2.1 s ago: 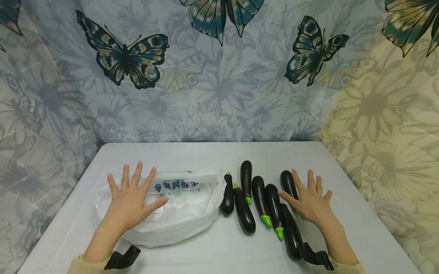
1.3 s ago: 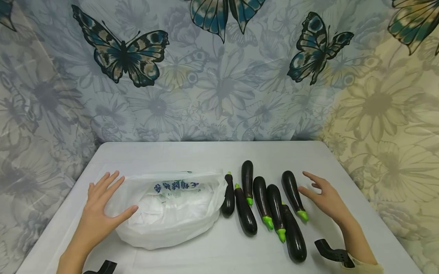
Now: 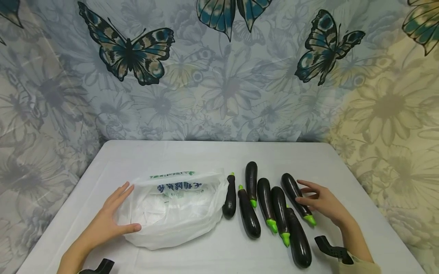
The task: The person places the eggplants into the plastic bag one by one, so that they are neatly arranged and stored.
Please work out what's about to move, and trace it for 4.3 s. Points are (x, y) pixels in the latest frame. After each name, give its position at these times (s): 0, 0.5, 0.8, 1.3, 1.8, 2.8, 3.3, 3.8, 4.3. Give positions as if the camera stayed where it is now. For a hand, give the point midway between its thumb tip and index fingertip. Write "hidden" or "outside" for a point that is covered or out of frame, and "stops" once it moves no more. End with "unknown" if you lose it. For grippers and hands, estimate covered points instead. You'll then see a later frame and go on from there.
dark purple eggplant with green stem: (296, 198) (298, 197) (300, 196) (301, 196) (302, 191) (282, 192) (255, 192) (224, 195) (193, 205)
right hand: (303, 190) (305, 190) (307, 190) (308, 189) (310, 183) (291, 182) (265, 182) (233, 185) (201, 196)

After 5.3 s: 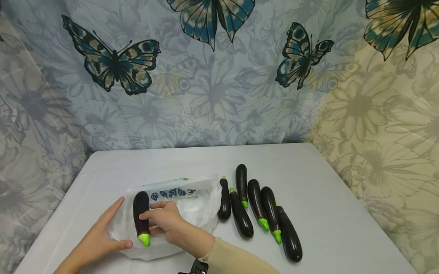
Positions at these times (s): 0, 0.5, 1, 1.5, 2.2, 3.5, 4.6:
left hand: (132, 220) (139, 221) (141, 222) (141, 223) unknown
right hand: (148, 212) (148, 215) (147, 217) (148, 215) (147, 218) (170, 197) (265, 186)

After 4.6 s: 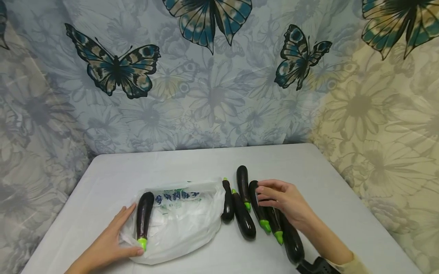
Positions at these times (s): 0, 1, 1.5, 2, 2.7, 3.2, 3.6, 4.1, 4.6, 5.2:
dark purple eggplant with small green tip: (291, 237) (291, 237) (288, 235) (288, 235) (290, 232) (290, 230) (291, 229) (290, 228) (297, 222) (298, 220)
right hand: (265, 186) (297, 214) (291, 216) (289, 216) (292, 214) (293, 212) (293, 212) (293, 210) (302, 204) (305, 202)

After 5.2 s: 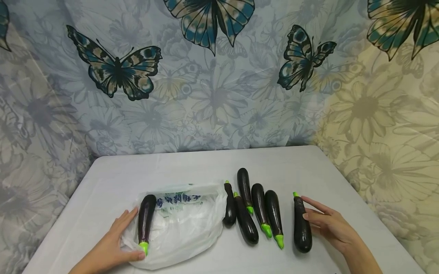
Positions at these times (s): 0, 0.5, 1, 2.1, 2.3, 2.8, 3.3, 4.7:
dark purple eggplant with small green tip: (302, 225) (302, 223) (288, 218) (192, 215) (177, 217) (163, 224) (162, 227) (161, 229)
right hand: (309, 207) (310, 206) (298, 200) (201, 195) (186, 198) (171, 207) (168, 212) (166, 222)

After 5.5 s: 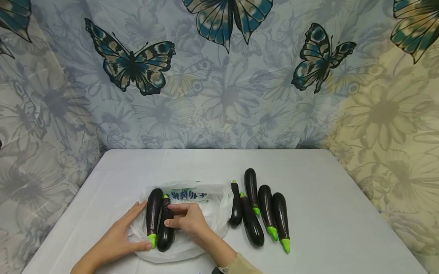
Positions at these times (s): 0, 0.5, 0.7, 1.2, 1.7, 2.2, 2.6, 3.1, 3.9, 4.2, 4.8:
right hand: (171, 217) (171, 217) (171, 217) (169, 216) (185, 204) (243, 197) (291, 192) (296, 196) (294, 199) (291, 200) (288, 202)

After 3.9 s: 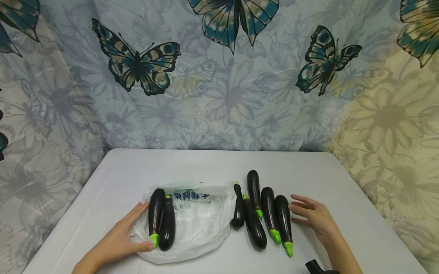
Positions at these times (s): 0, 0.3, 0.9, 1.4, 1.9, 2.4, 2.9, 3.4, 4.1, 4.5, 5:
dark purple eggplant with green stem: (283, 223) (283, 223) (284, 224) (284, 223) (285, 224) (285, 224) (286, 224) (287, 223) (291, 222) (294, 220) (295, 220)

